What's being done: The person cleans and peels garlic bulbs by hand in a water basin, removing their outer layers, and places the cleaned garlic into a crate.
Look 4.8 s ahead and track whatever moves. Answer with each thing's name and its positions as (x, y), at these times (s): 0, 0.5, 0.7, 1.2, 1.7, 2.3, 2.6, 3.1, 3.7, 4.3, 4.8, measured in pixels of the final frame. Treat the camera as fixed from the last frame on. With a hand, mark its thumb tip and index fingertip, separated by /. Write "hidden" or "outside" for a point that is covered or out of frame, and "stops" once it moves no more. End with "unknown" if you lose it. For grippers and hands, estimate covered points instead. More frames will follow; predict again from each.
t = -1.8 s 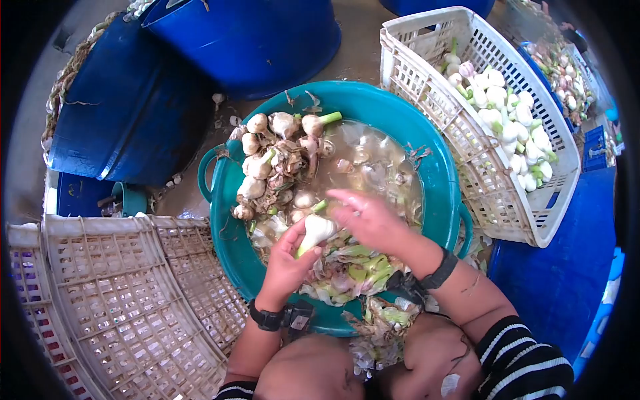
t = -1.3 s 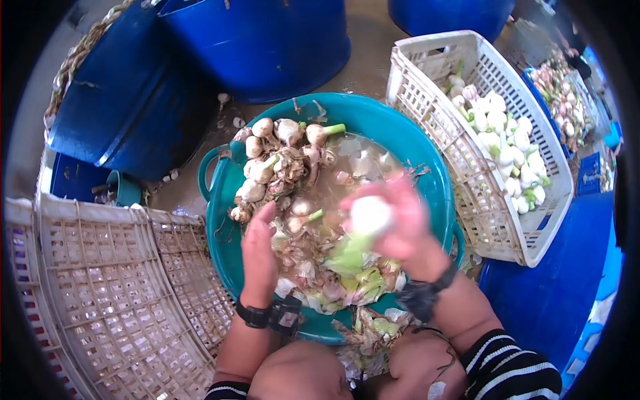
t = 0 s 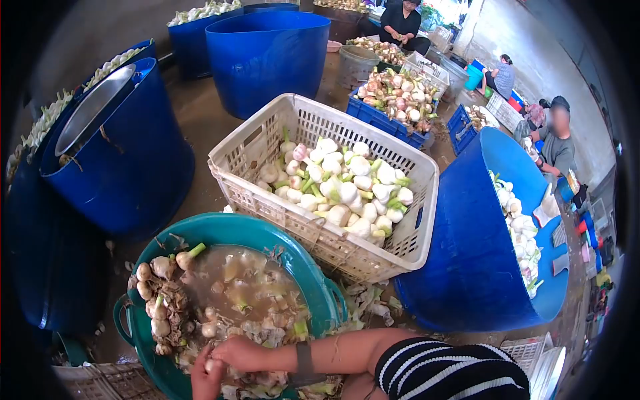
garlic bulb with green stem: (213, 367) (181, 353) (183, 361) (319, 159) hidden hidden hidden hidden hidden hidden hidden
garlic bulb with green stem: hidden hidden hidden hidden hidden (211, 369) (213, 356) (199, 367) (213, 360) (203, 355) (186, 369)
left hand: (215, 360)/(210, 345) (167, 355)/(177, 349) (162, 360)/(176, 354) (181, 351)/(190, 350) (190, 351)/(193, 350) (194, 352)/(204, 360) (198, 348)/(208, 350) (197, 360)/(193, 350) (197, 349)/(205, 345) (195, 354)/(191, 342) (173, 360)/(180, 357)
right hand: (218, 353)/(222, 354) (223, 364)/(217, 363) (222, 343)/(214, 332) (206, 312)/(201, 308) (225, 322)/(227, 319) (229, 369)/(229, 366) (226, 354)/(227, 352) (232, 329)/(231, 327) (220, 353)/(224, 357) (217, 357)/(210, 357) (232, 328)/(226, 321)

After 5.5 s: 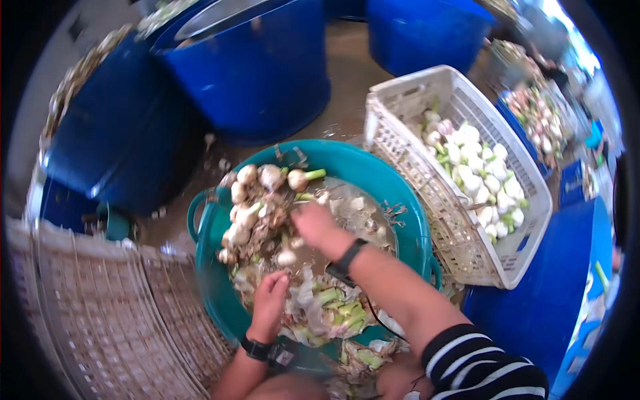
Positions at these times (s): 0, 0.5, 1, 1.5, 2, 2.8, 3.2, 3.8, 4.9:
garlic bulb with green stem: hidden hidden hidden (300, 277) (311, 275) (280, 278) (282, 279) (275, 278) (552, 161)
left hand: (283, 276)/(285, 272) (256, 265)/(275, 256) unknown
right hand: (302, 222)/(300, 214) (276, 270)/(278, 259) unknown

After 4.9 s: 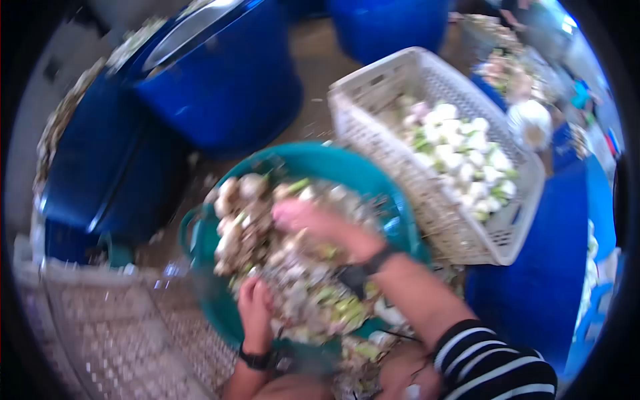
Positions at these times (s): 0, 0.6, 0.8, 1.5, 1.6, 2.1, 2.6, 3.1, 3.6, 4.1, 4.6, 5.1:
garlic bulb with long green stem: hidden hidden (275, 296) (287, 295) (285, 291) (274, 293) (262, 288) (281, 291) (268, 255) (262, 269) (259, 280) (272, 279)
left hand: (255, 282)/(256, 275) (252, 284)/(272, 281) (253, 285)/(264, 275) (278, 288)/(269, 269) (277, 293)/(269, 271) (280, 296)/(273, 277) (270, 293)/(260, 274) (287, 295)/(285, 280) (258, 279)/(256, 272) (231, 279)/(235, 284) (223, 281)/(233, 288) (252, 293)/(260, 292)
right hand: (303, 216)/(286, 217) (282, 304)/(286, 304) (280, 295)/(286, 301) (296, 298)/(297, 286) (307, 297)/(302, 288) (289, 287)/(285, 286) (315, 263)/(313, 251) (295, 280)/(295, 279) (297, 268)/(294, 274) (290, 286)/(288, 271) (260, 275)/(253, 271) (277, 288)/(289, 293)

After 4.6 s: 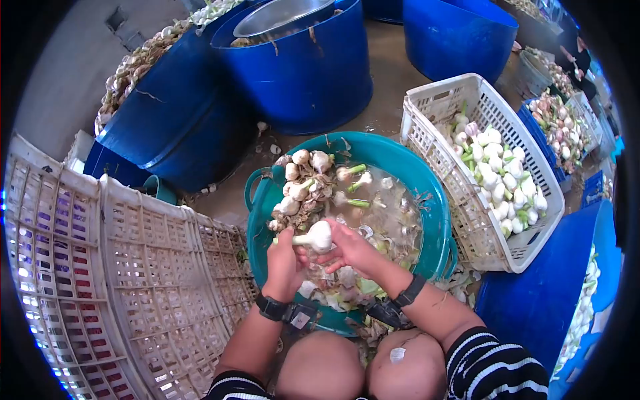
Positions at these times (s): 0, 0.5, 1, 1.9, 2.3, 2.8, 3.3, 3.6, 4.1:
garlic bulb with long green stem: (318, 236) (323, 242) (398, 227) (503, 212) stops
garlic bulb with green stem: (340, 198) (340, 198) (340, 198) (327, 254) (338, 250) (303, 242) (318, 247) (498, 176) hidden
garlic bulb with pale stem: hidden hidden hidden (329, 218) (329, 218) (329, 218) (329, 218) (329, 218) (308, 249)
left hand: (293, 227)/(299, 235) (306, 247)/(314, 247) (271, 222)/(300, 227) (319, 233)/(326, 231) (337, 253)/(337, 228) (280, 232)/(293, 231) (278, 233)/(298, 235) (277, 232)/(295, 235) (299, 230)/(307, 232)
right hand: (331, 225)/(319, 225) (336, 242)/(344, 250) (393, 181)/(363, 195) (329, 252)/(334, 255) (343, 232)/(341, 239) (394, 200)/(385, 206) (322, 237)/(322, 237) (373, 165)/(349, 165) (314, 232)/(314, 222)

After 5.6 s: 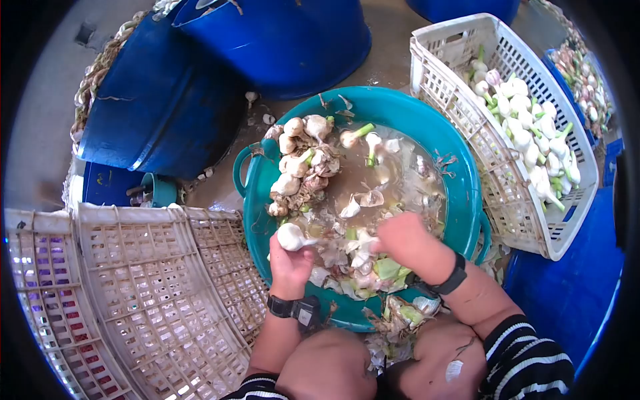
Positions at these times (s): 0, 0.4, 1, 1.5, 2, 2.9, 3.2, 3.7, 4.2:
garlic bulb with green stem: hidden hidden (325, 200) (333, 210) (339, 202) (357, 211) hidden hidden hidden
left hand: (279, 227)/(292, 225) (275, 208)/(292, 211) (307, 182)/(321, 184) (336, 209)/(335, 192) (331, 213)/(327, 201) (317, 204)/(313, 197) (327, 214)/(313, 201) (328, 217)/(327, 213) (308, 201)/(321, 200)
right hand: (367, 243)/(375, 228) (371, 207)/(371, 188) (339, 200)/(339, 206) (348, 207)/(346, 213) (372, 188)/(362, 196) (370, 176)/(355, 182) (361, 146)/(345, 135) (379, 178)/(379, 174) (341, 221)/(350, 210)

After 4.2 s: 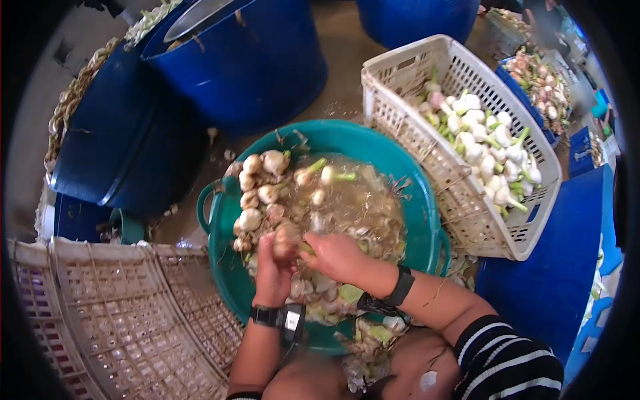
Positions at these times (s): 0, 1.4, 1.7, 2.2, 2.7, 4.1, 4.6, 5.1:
large garlic bulb: (287, 240) (304, 241) (279, 248) (284, 270) (324, 225) hidden hidden hidden
left hand: (268, 236)/(280, 234) (285, 246)/(288, 236) (262, 240)/(280, 231) (264, 241)/(277, 245) (254, 235)/(272, 219) (301, 248)/(305, 244) (308, 252)/(310, 244) (247, 239)/(260, 234)
right hand: (301, 252)/(309, 242) (324, 231)/(310, 229) (376, 220)/(361, 200) (300, 272)/(311, 257) (349, 182)/(312, 199) (322, 265)/(326, 262) (316, 252)/(315, 255) (336, 249)/(328, 244)

